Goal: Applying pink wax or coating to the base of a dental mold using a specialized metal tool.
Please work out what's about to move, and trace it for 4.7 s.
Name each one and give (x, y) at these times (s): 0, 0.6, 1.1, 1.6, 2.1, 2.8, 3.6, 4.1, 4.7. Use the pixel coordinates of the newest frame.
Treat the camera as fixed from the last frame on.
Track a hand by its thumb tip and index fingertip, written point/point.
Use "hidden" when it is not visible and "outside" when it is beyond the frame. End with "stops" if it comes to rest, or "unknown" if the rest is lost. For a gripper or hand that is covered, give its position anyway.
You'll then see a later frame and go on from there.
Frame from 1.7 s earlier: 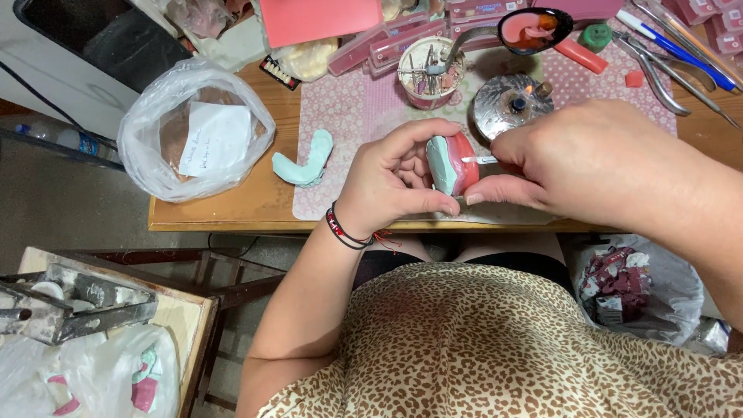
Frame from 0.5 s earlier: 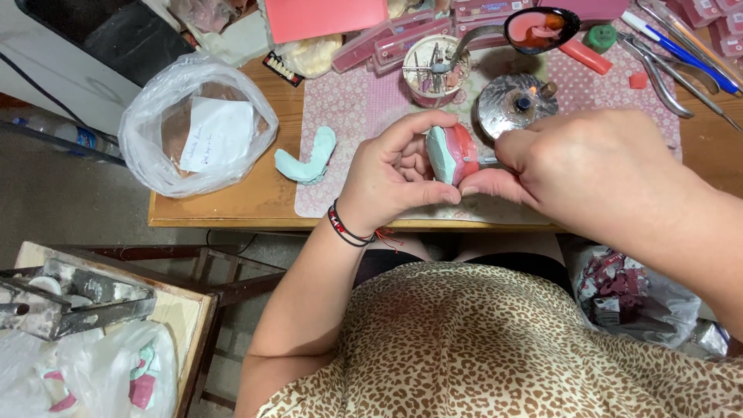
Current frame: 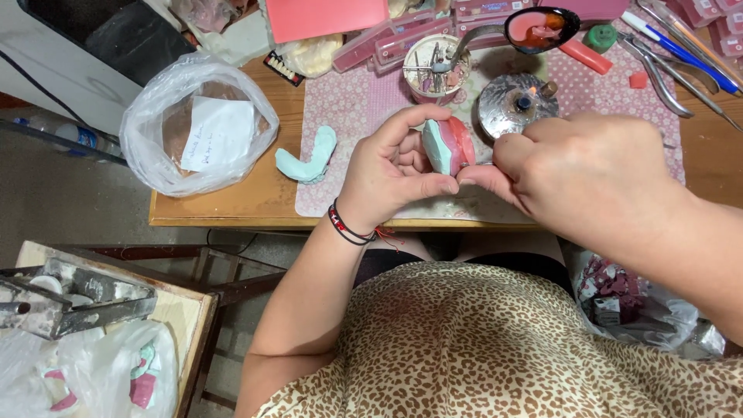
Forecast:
flat steel scalpel: (483, 165) (510, 135) (537, 106) (501, 161) outside (477, 144) (481, 152) (477, 154) (474, 149)
left hand: (459, 190)/(447, 117) (460, 190)/(445, 117) (467, 200)/(455, 125) (469, 198)/(457, 126) (460, 184)/(442, 123) (451, 180)/(447, 126) (457, 180)/(451, 128) (450, 173)/(444, 123) (446, 160)/(440, 114)
right hand: (464, 172)/(534, 170) (590, 8)/(647, 34) (524, 121)/(512, 90) (490, 141)/(493, 136) (596, 7)/outside (470, 190)/(524, 159) (469, 182)/(527, 161) (461, 175)/(524, 162) (451, 195)/(518, 156)

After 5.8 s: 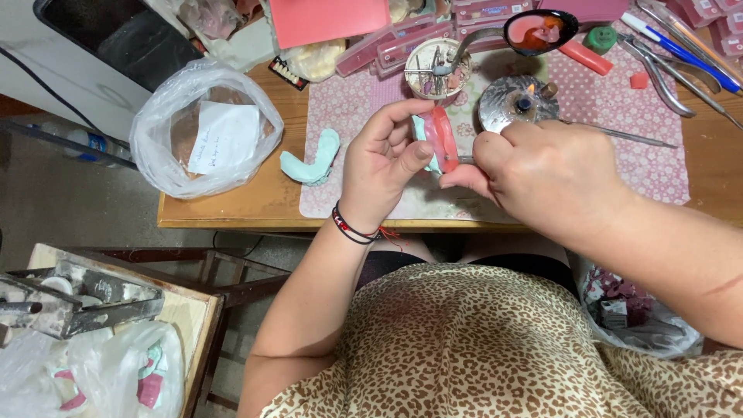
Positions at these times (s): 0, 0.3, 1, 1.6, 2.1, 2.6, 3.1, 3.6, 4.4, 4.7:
mint dental mold with pink wax rim: (435, 139) (431, 135) (409, 116) (406, 110) (410, 111) (416, 114) (418, 115) (421, 116) (422, 129) (422, 132)
flat steel scalpel: (467, 159) (461, 159) (455, 153) (576, 38) outside outside outside outside (664, 92) (657, 93)
thin pink wax strip: hidden hidden (442, 126) (548, 24) (548, 22) (544, 22) (542, 20) (531, 23) (541, 24) (541, 24)
left hand: (430, 148)/(426, 108) (425, 142)/(420, 104) (394, 125)/(389, 98) (397, 125)/(380, 92) (402, 126)/(385, 94) (416, 141)/(388, 97) (417, 143)/(391, 98) (429, 150)/(394, 80) (445, 157)/(403, 92) (450, 163)/(396, 92)
right hand: (441, 184)/(506, 167) (437, 175)/(499, 166) (437, 156)/(488, 167) (590, 11)/(653, 14) (574, 19)/(561, 12) (576, 20)/(613, 26) (568, 8)/(556, 4) (555, 19)/(565, 23) (651, 117)/(633, 95) (638, 107)/(630, 97)

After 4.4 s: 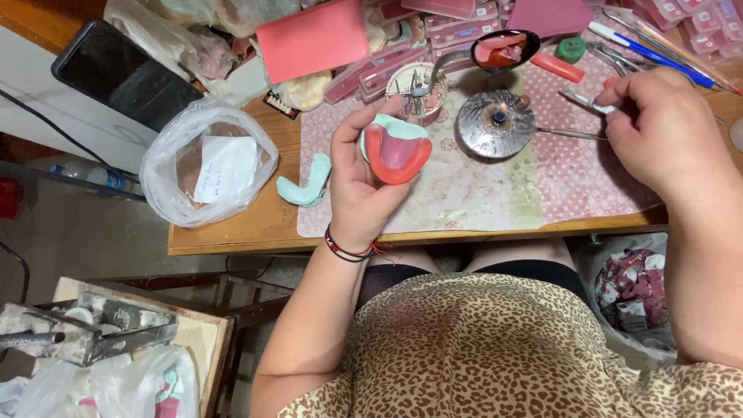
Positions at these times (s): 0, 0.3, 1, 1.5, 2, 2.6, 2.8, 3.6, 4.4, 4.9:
mint dental mold with pink wax rim: (396, 149) (396, 152) (368, 134) (373, 131) (448, 156) (424, 142) (428, 129) (422, 141) (438, 152) (439, 159)
flat steel scalpel: (592, 104) (588, 105) (619, 110) stops
long metal wax spatula: (584, 136) (584, 136) (606, 139) (585, 116) (585, 115) (592, 111) (579, 97) (575, 102) (580, 66) (510, 129)
left hand: (421, 173)/(374, 118) (425, 178)/(368, 118) (400, 156)/(341, 101) (406, 154)/(351, 105) (466, 181)/(440, 129) (440, 168)/(407, 110) (443, 158)/(411, 95) (443, 169)/(399, 123) (450, 177)/(432, 120) (454, 182)/(428, 125)
right hand: (627, 118)/(608, 99) (614, 110)/(605, 100) (624, 149)/(612, 138) (576, 110)/(569, 98) (570, 127)/(561, 115) (586, 117)/(576, 107) (586, 97)/(557, 94) (577, 108)/(571, 105) (596, 79)/(587, 77) (533, 162)/(521, 148)

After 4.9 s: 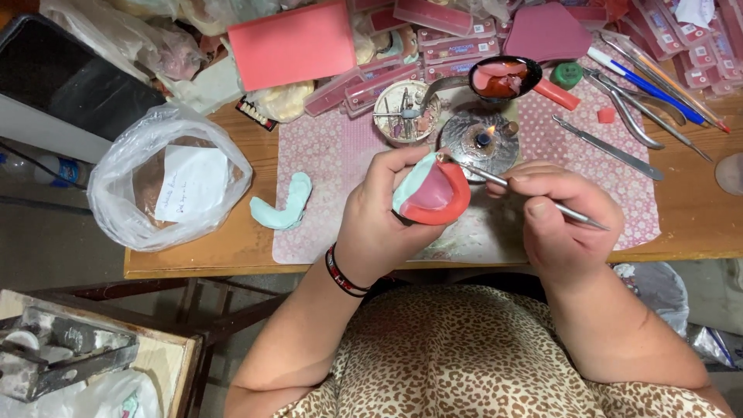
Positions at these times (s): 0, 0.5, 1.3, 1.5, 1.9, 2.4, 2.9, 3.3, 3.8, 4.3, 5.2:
mint dental mold with pink wax rim: (431, 189) (429, 190) (425, 188) (425, 188) (427, 190) (428, 189) (422, 176) (423, 171) (432, 173) stops
long metal wax spatula: (525, 193) (521, 194) (526, 201) (526, 200) (522, 206) (541, 179) (560, 151) (563, 152) (582, 121) (543, 171) (500, 204)
left hand: (445, 214)/(420, 152) (445, 209)/(419, 155) (449, 209)/(417, 151) (450, 210)/(417, 150) (450, 211)/(419, 151) (447, 211)/(422, 152) (438, 203)/(417, 142) (433, 199)/(417, 137) (438, 204)/(420, 139) (436, 204)/(425, 139) (428, 208)/(420, 139)
right hand: (533, 203)/(519, 184) (532, 205)/(514, 187) (539, 216)/(524, 196) (541, 213)/(526, 194) (525, 215)/(512, 192) (548, 192)/(538, 168) (568, 143)/(556, 141) (569, 142)/(557, 141) (586, 106)/(572, 109) (561, 171)/(542, 161) (512, 213)/(499, 197)

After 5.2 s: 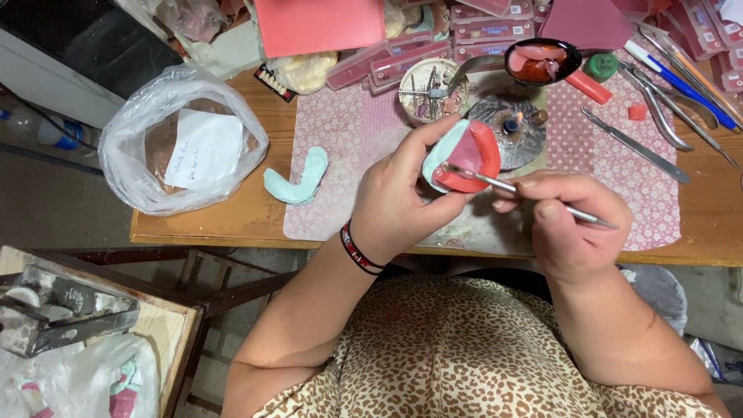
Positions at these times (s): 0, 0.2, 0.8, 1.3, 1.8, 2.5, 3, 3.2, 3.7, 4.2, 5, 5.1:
mint dental mold with pink wax rim: (462, 157) (462, 156) (460, 154) (460, 154) (460, 154) (462, 154) (452, 145) (445, 145) (446, 146) (436, 149) (450, 149) (449, 149)
long metal wax spatula: (529, 195) (531, 198) (530, 204) (527, 203) (520, 201) (518, 202) (658, 114) (648, 114) (626, 137) (616, 138) (609, 140) (609, 140)
left hand: (454, 194)/(453, 120) (456, 194)/(453, 119) (465, 189)/(450, 119) (465, 189)/(451, 118) (462, 191)/(452, 115) (464, 190)/(451, 113) (456, 185)/(443, 105) (458, 187)/(438, 102) (462, 184)/(435, 120) (456, 181)/(425, 116) (453, 181)/(429, 104) (451, 183)/(427, 103)
right hand: (542, 204)/(529, 188) (543, 208)/(529, 192) (542, 213)/(527, 198) (538, 215)/(523, 197) (530, 216)/(516, 197) (527, 219)/(513, 199) (653, 100)/(646, 96) (646, 108)/(639, 102) (637, 128)/(610, 122) (613, 128)/(598, 125) (605, 129)/(591, 127) (605, 129)/(591, 127)

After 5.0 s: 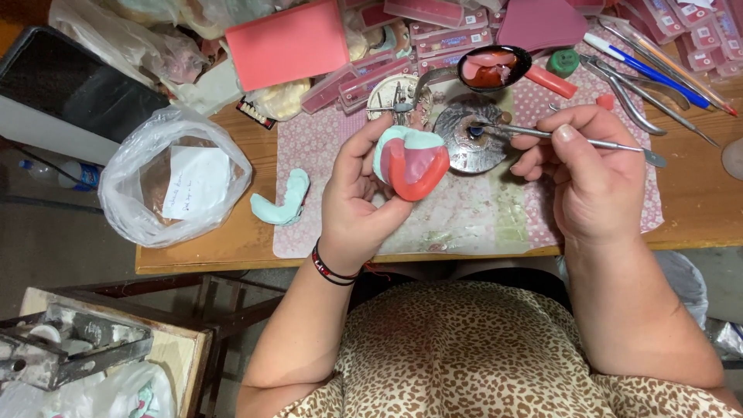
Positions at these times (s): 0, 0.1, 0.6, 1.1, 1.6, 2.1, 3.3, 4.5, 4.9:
long metal wax spatula: (563, 137) (563, 137) (582, 102) (577, 122) (530, 171) (529, 175) (516, 190) (559, 137) (556, 138)
left hand: (418, 191)/(386, 122) (417, 193)/(384, 122) (416, 193)/(387, 119) (416, 196)/(400, 122) (408, 198)/(401, 126) (408, 199)/(400, 129) (414, 196)/(396, 128) (420, 191)/(382, 135) (420, 187)/(373, 124)
right hand: (557, 127)/(545, 126) (557, 127)/(545, 126) (578, 90)/(568, 86) (583, 109)/(567, 109) (528, 172)/(515, 161) (529, 175)/(518, 166) (521, 194)/(505, 183) (559, 128)/(546, 125) (549, 129)/(544, 127)

